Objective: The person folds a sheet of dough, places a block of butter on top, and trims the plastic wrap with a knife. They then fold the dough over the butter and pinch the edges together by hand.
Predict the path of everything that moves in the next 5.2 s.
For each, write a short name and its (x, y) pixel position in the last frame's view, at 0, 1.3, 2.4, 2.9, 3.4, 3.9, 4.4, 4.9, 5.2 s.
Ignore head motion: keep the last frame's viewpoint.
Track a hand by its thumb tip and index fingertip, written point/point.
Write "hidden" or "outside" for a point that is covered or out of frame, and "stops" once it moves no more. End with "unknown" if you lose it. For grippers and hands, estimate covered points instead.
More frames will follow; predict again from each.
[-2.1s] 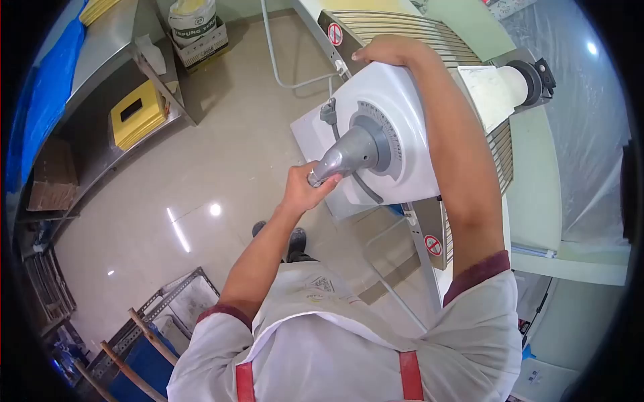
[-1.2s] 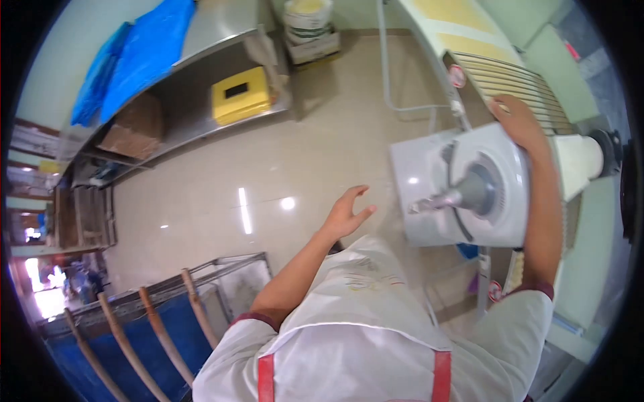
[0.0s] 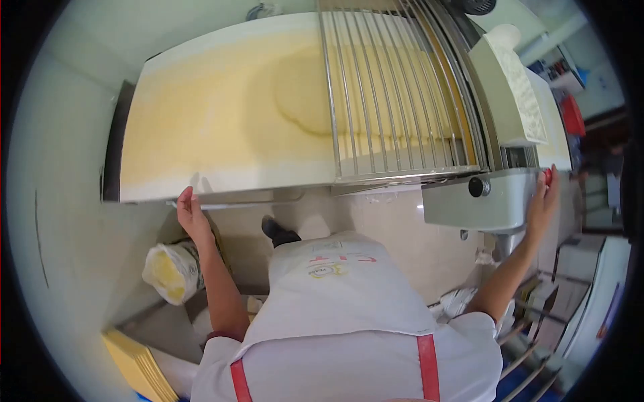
pale dough sheet: (357, 92) (186, 113) (159, 132) (152, 127) (158, 127) (197, 103) (238, 107) (232, 112) (212, 113)
left hand: (195, 197)/(191, 190) (124, 138)/(120, 138) (123, 161)/(123, 159) (122, 145)/(120, 147) (125, 137)/(125, 137) (135, 100)/(134, 94) (274, 54)/(269, 55) (265, 57)/(264, 60) (237, 61)/(243, 64)
right hand: (542, 176)/(551, 167) (554, 167)/(559, 162) (122, 130)/(124, 124) (124, 113)/(127, 110) (140, 100)/(139, 88) (229, 100)/(236, 81) (287, 125)/(311, 130) (248, 131)/(270, 127) (220, 134)/(238, 131)

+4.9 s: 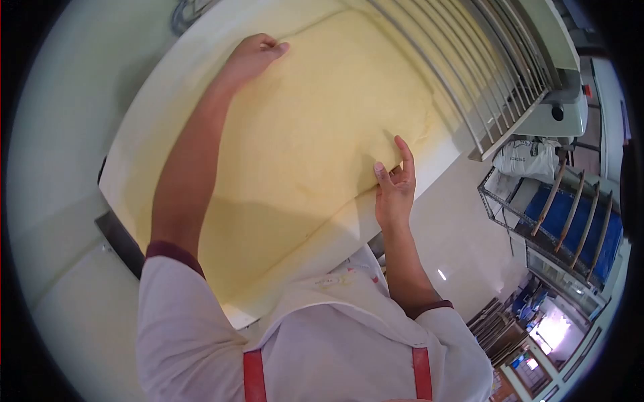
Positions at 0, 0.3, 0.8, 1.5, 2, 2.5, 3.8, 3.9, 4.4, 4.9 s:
pale dough sheet: (302, 151) (273, 171) (231, 207) (206, 232) (225, 219) (241, 198) (257, 164) stops
left hand: (287, 51)/(276, 56) (253, 81)/(255, 79) (186, 160)/(195, 149) (157, 208)/(166, 196) (148, 214)/(151, 204) (219, 208)/(215, 193) (271, 168)/(279, 147) (272, 166)/(277, 146) (272, 157)/(277, 138) (273, 143)/(273, 135)
right hand: (374, 166)/(389, 142) (334, 194)/(351, 171) (273, 247)/(285, 227) (235, 285)/(244, 267) (229, 303)/(230, 286) (288, 164)/(277, 145) (306, 137)/(288, 130) (306, 137)/(288, 131) (303, 134)/(289, 131) (290, 131)/(289, 126)

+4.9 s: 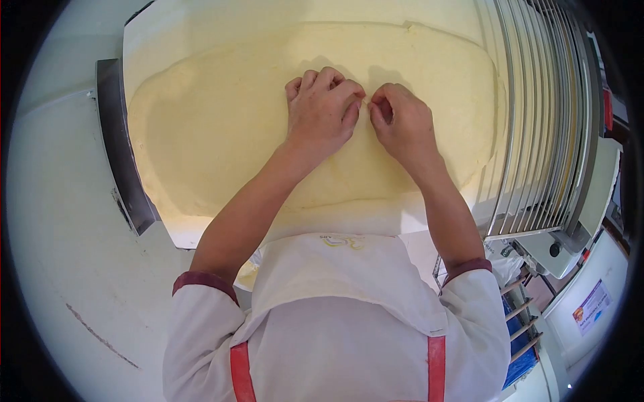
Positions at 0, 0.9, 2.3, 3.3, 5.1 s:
pale dough sheet: (322, 116) (313, 118) (310, 112) (308, 119) hidden
left hand: (353, 104)/(359, 98) (346, 106)/(350, 92) (334, 130)/(352, 114) (329, 135)/(345, 116) unknown
right hand: (376, 106)/(380, 101) (370, 112)/(365, 98) unknown

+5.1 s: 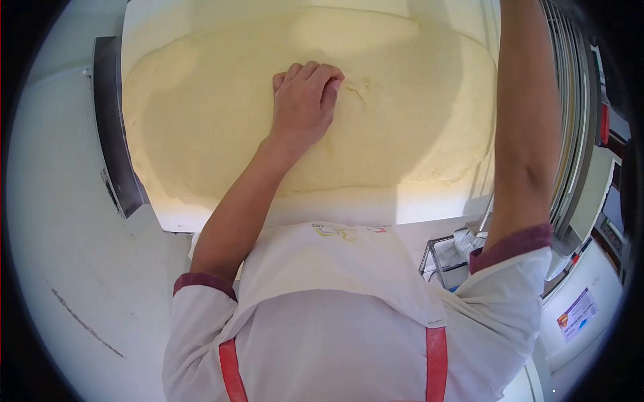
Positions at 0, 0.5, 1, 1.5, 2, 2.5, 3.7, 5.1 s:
pale dough sheet: hidden (316, 103) (326, 97) (345, 95) (360, 107) (357, 107) (341, 99) (344, 106)

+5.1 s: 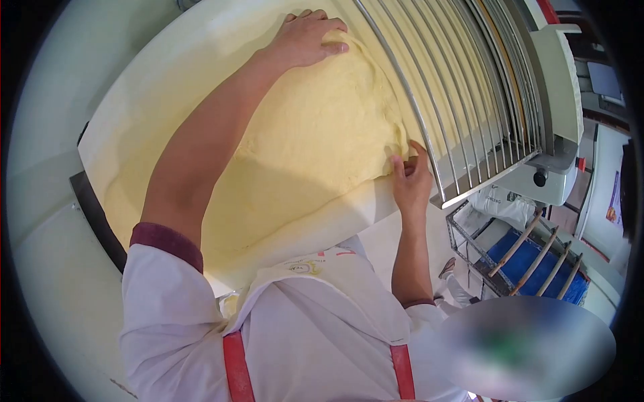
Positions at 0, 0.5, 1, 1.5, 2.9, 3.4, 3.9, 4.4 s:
pale dough sheet: (272, 151) (226, 147) stops
yellow butter slab in plastic wrap: hidden hidden outside outside outside outside (195, 330) (175, 202)
left hand: (342, 48)/(344, 28) (141, 230)/(136, 218) (211, 348)/(207, 345) (267, 366)/(264, 363) outside outside/(254, 401) (157, 322)/(149, 307) (155, 235)/(157, 221)
right hand: (396, 159)/(406, 151) (367, 192)/(376, 160) (266, 258)/(245, 253) (252, 265)/(241, 263) outside (235, 384)/(225, 377) (234, 310)/(209, 263) (260, 155)/(267, 121)

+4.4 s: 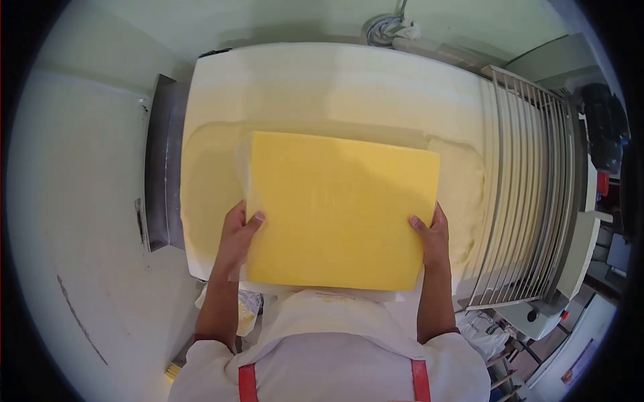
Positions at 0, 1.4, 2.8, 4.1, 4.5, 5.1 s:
yellow butter slab in plastic wrap: (340, 211) (330, 202) (328, 190) stops
small knife: hidden hidden hidden hidden (440, 324) (399, 241)
left hand: (263, 212)/(268, 201) (256, 191)/(247, 176) (240, 264)/(249, 260) (310, 205)/(294, 176) (236, 198)/(227, 183) (221, 229)/(224, 232)
right hand: (408, 217)/(418, 195) (395, 195)/(414, 172) (302, 287)/(292, 277) (474, 238)/(478, 233) (434, 328)/(437, 329) (396, 269)/(402, 251)

